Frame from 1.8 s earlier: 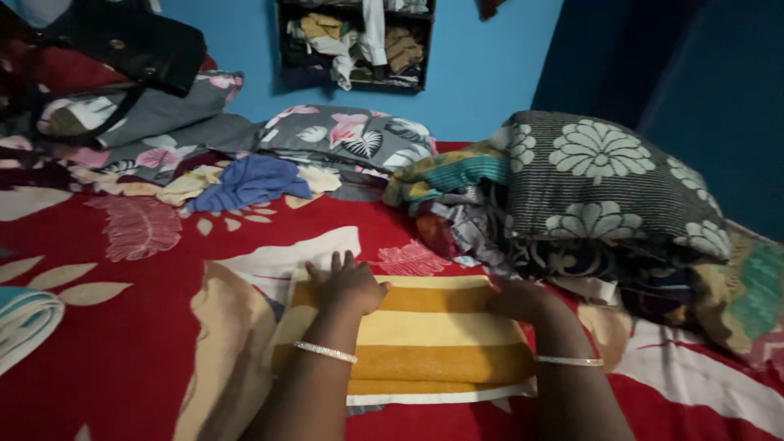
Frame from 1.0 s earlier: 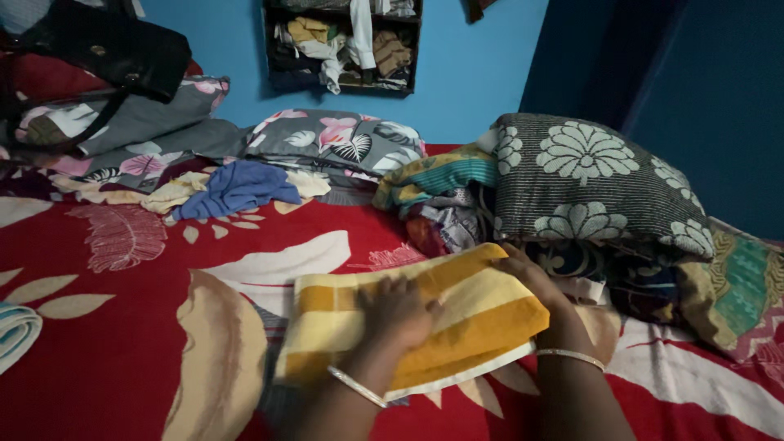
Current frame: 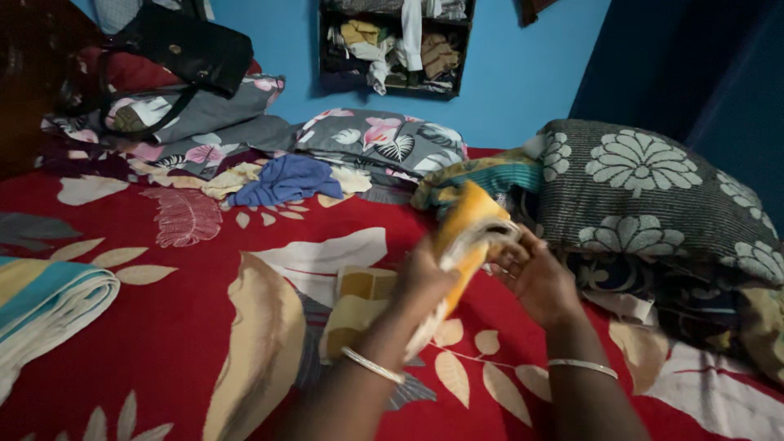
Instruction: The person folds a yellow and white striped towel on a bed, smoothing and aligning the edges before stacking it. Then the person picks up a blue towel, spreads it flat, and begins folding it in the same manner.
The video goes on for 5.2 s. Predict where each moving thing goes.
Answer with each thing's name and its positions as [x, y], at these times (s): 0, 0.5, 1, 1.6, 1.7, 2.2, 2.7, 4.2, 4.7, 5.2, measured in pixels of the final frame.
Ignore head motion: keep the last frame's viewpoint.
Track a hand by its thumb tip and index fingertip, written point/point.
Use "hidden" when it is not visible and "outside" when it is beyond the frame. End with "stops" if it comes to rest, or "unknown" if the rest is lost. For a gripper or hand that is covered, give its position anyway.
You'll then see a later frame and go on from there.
yellow and white striped towel: [431, 272] [347, 226] [216, 220] [59, 168] [3, 202] outside outside [33, 288] stops
left hand: [455, 273]/[443, 242] [320, 223]/[328, 210] [191, 223]/[210, 197] outside outside outside outside [246, 246]/[235, 232] [250, 218]/[233, 206] [264, 227]/[241, 195]
right hand: [534, 237]/[509, 228] [418, 304]/[415, 280] [400, 326]/[395, 300] [393, 313]/[388, 289] [354, 302]/[349, 273] [134, 353]/[118, 305] [124, 354]/[109, 308] [395, 332]/[386, 309] [386, 336]/[378, 309] [387, 324]/[389, 283]

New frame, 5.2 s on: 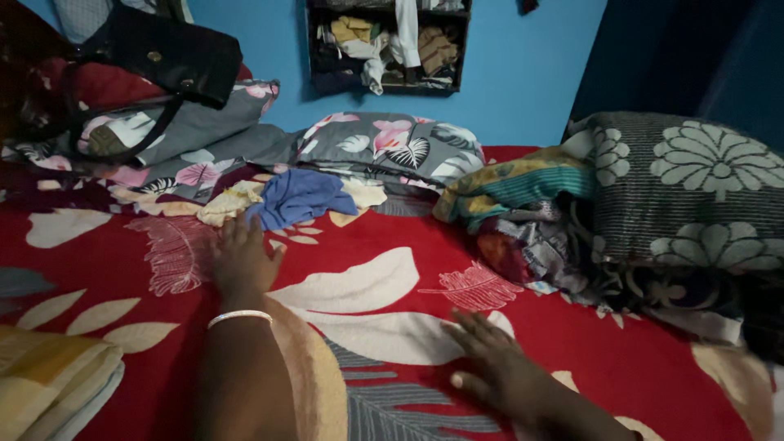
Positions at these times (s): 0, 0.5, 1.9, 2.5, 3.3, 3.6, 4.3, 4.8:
left hand: [286, 253]/[257, 217] [280, 275]/[253, 256] [291, 359]/[253, 329] [249, 233]/[239, 220] [272, 239]/[249, 227] [272, 239]/[248, 222] [327, 220]/[335, 222] [263, 234]/[240, 223]
right hand: [454, 380]/[448, 324] [460, 364]/[462, 326] [464, 361]/[458, 327] [467, 359]/[468, 321] [458, 361]/[454, 325] [462, 363]/[457, 331] [460, 366]/[459, 330] [464, 371]/[455, 337]

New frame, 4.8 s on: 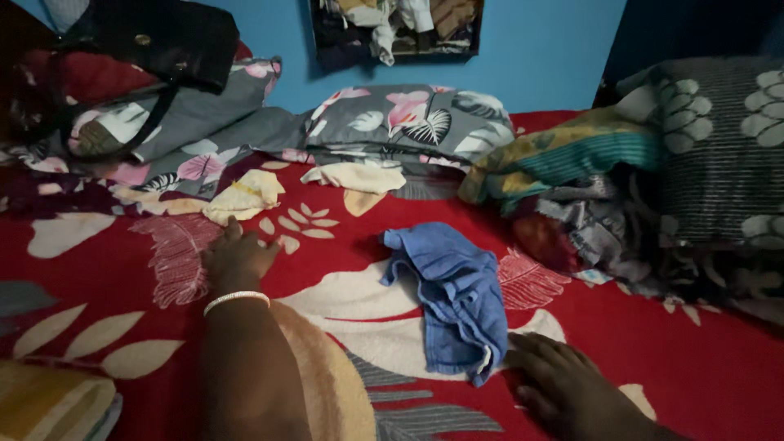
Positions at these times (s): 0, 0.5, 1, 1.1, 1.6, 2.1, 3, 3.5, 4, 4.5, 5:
blue towel: [453, 292] [453, 292] [453, 292] [453, 292] [453, 292] [453, 292] [453, 292] [453, 292] [458, 288] [458, 285] [532, 304]
cream cloth with yellow trim: [244, 196] [244, 196] [244, 196] [244, 196] [244, 196] [244, 196] [389, 268] [366, 382] outside stops
left hand: [281, 244]/[256, 234] [279, 242]/[246, 227] [274, 234]/[246, 226] [271, 235]/[245, 223] [274, 227]/[250, 234] [272, 233]/[243, 227] [373, 248]/[368, 248] [368, 287]/[356, 286] [487, 333]/[478, 341] [563, 327]/[536, 272] [371, 241]/[367, 210]
right hand: [520, 393]/[505, 352] [527, 401]/[504, 355] [530, 391]/[507, 349] [533, 391]/[510, 347] [524, 396]/[505, 351] [530, 386]/[511, 344] [523, 401]/[506, 357] [545, 432]/[523, 383] outside/[531, 389] [572, 343]/[552, 337] outside

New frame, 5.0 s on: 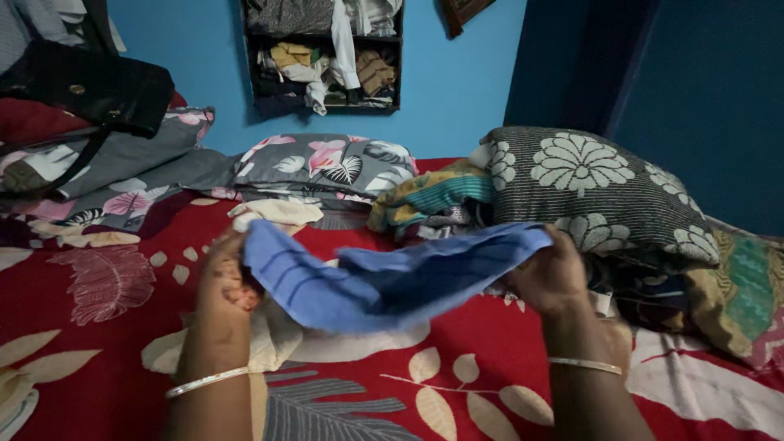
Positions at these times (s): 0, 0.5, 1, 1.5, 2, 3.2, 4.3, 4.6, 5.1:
blue towel: [386, 284] [402, 241] [419, 272] [411, 343] [412, 357] [480, 296] [455, 278] [444, 312] [433, 181]
cream cloth with yellow trim: [255, 341] [255, 341] [255, 341] [255, 341] [243, 327] [160, 321] stops
left hand: [255, 236]/[256, 217] [167, 205]/[149, 176] [225, 209]/[219, 176] [283, 319]/[278, 309] [245, 330]/[223, 297] [260, 320]/[268, 311] [197, 234]/[188, 222] [199, 209]/[198, 204] [234, 129]/[211, 91]
right hand: [548, 227]/[522, 231] [702, 224]/[669, 222] [670, 219]/[635, 197] [597, 272]/[598, 289] [584, 294]/[580, 290] [699, 214]/[702, 212] [722, 243]/[701, 238] [761, 192]/[746, 190] [653, 147]/[654, 135]

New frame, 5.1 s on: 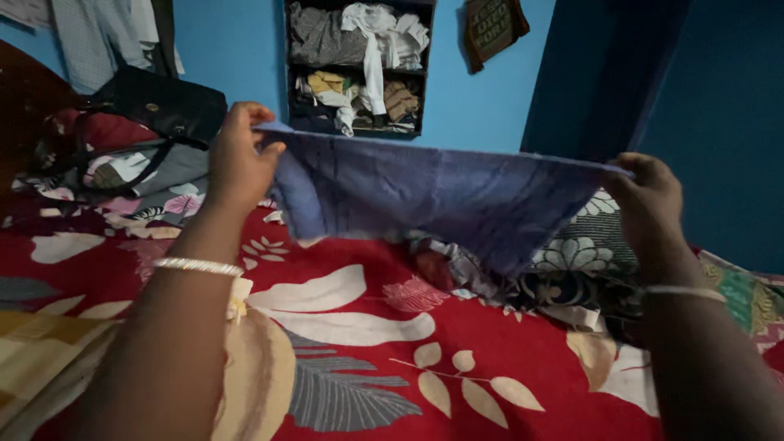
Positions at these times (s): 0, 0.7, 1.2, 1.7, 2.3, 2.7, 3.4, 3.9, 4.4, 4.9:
blue towel: [435, 196] [391, 370] [401, 376] [379, 367] [400, 377] [396, 370] [396, 363] [400, 367] [404, 368] [398, 384]
left hand: [281, 146]/[268, 119] outside/[214, 440] [307, 292]/[304, 293] [275, 282]/[268, 285] [288, 309]/[291, 301] [284, 310]/[289, 298] [279, 301]/[286, 274] [268, 298]/[280, 273] [272, 299]/[285, 282] [364, 310]/[353, 297]
right hand: [611, 177]/[613, 167] [596, 432]/[584, 431] [448, 322]/[444, 306] [399, 374]/[397, 338] [505, 318]/[497, 305] [514, 320]/[515, 311] [522, 312]/[518, 305] [511, 327]/[503, 299] [520, 335]/[511, 321] [520, 344]/[503, 318]

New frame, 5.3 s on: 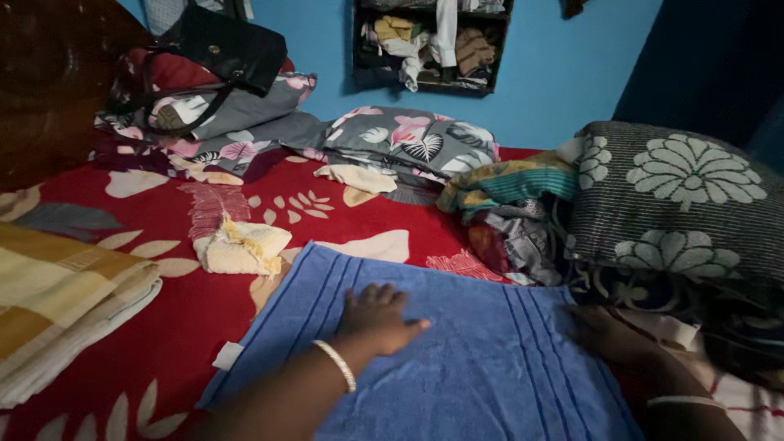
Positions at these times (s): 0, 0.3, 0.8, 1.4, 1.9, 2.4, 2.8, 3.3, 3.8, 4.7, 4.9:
blue towel: [423, 355] [429, 349] [422, 351] [422, 345] [419, 350] [417, 354] [413, 354] [408, 339] [394, 334] [398, 349] [398, 349]
left hand: [423, 323]/[400, 291] [306, 282]/[277, 258] [443, 325]/[417, 289] [389, 281]/[365, 264] [398, 311]/[367, 280] [391, 309]/[363, 279] [390, 305]/[360, 276] [463, 370]/[441, 316] [465, 386]/[439, 326] [462, 389]/[438, 328] [458, 391]/[447, 333]
right hand: [572, 332]/[566, 310] [570, 333]/[562, 311] [571, 336]/[565, 309] [573, 336]/[563, 306] [580, 346]/[564, 318] [459, 304]/[463, 281] [453, 332]/[476, 307] [451, 310]/[458, 292] [507, 313]/[519, 294] [547, 354]/[573, 329] [445, 346]/[452, 319]

